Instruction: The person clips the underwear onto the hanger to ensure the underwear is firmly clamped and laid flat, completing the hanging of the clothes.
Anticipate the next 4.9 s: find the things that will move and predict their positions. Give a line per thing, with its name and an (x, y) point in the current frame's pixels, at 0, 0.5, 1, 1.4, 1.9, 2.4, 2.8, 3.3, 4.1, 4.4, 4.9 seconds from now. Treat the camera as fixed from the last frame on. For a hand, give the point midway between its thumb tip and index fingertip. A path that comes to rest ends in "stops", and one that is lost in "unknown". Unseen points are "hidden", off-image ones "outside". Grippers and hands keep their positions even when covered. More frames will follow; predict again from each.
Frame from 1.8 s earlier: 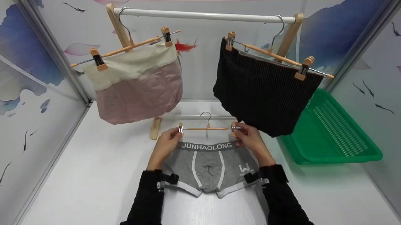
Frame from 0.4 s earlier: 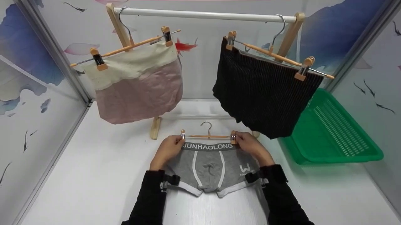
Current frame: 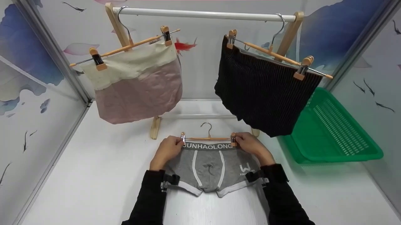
left hand: (186, 145) (188, 145) (188, 138) (182, 135) (179, 138) (179, 139) (179, 139) (177, 136) (181, 141) (184, 139) (183, 138)
right hand: (237, 139) (239, 134) (236, 135) (216, 133) (192, 127) (187, 131) (187, 134) (185, 130) (182, 129) stops

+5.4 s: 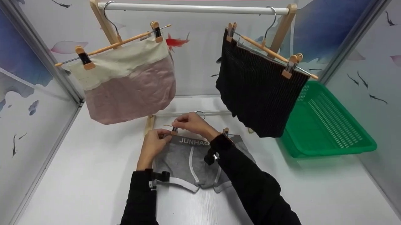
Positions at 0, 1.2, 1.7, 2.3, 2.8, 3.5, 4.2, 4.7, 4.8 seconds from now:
left hand: (174, 136) (174, 133) (173, 128) (173, 129) (173, 130) (173, 133) (179, 132) (188, 129) (199, 131)
right hand: (176, 124) (179, 125) (177, 126) (176, 128) (188, 121) (214, 128) (216, 137) (225, 134) (228, 134)

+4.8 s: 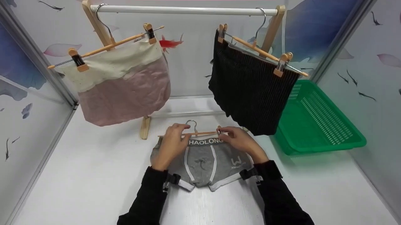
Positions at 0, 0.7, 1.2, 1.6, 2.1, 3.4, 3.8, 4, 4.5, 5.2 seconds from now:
left hand: (194, 131) (221, 129) (222, 132) (224, 134) (225, 128) (225, 131) (225, 130) (225, 131) (224, 125) (223, 122)
right hand: (223, 133) (236, 135) (236, 140) (236, 139) (237, 140) (236, 141) (236, 140) (236, 140) (233, 140) (230, 132)

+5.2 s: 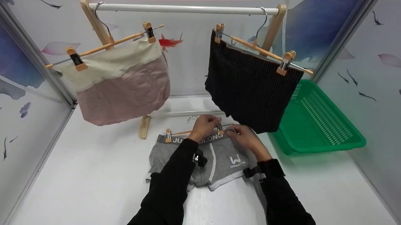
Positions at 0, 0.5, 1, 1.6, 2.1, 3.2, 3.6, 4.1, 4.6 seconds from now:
left hand: (223, 121) (224, 123) (224, 125) (223, 127) (212, 127) (199, 141) (199, 139) (199, 138) (200, 134)
right hand: (230, 132) (232, 130) (235, 131) (232, 132) (224, 133) (220, 142) stops

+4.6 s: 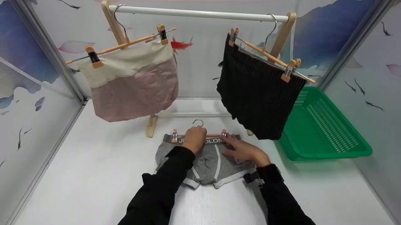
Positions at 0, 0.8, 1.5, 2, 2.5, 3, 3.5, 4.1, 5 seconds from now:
gray boxer briefs: (206, 160) (204, 151) (218, 135) (219, 129) (219, 129) (218, 120) (209, 101) (197, 102) (196, 108)
wooden clip hanger: (200, 136) (200, 125) (213, 107) (217, 99) (218, 98) (218, 83) (207, 48) (197, 47) (194, 52)
left hand: (205, 135) (204, 124) (214, 107) (215, 98) (217, 97) (217, 80) (208, 50) (201, 51) (198, 58)
right hand: (225, 144) (235, 125) (240, 119) (242, 114) (238, 117) (235, 103) (217, 66) (201, 57) (198, 69)

